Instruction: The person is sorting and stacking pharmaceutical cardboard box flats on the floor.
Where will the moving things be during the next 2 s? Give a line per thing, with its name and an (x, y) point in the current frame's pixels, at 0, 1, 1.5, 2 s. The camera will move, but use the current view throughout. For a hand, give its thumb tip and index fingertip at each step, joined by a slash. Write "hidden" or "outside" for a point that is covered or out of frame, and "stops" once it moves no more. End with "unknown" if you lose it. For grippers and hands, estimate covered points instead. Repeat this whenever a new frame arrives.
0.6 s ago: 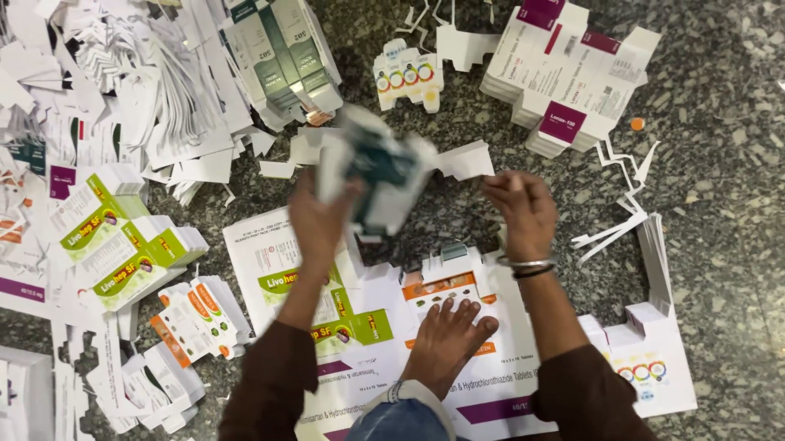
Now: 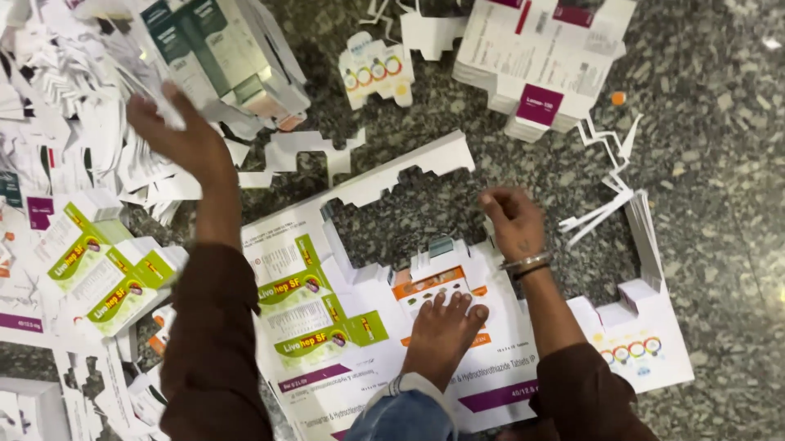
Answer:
left hand: (173, 89)/(148, 98) (536, 386)/(527, 370) outside/(512, 428) (487, 386)/(479, 353)
right hand: (489, 199)/(491, 195) (471, 231)/(475, 205) (471, 228)/(474, 206) (527, 224)/(524, 218)

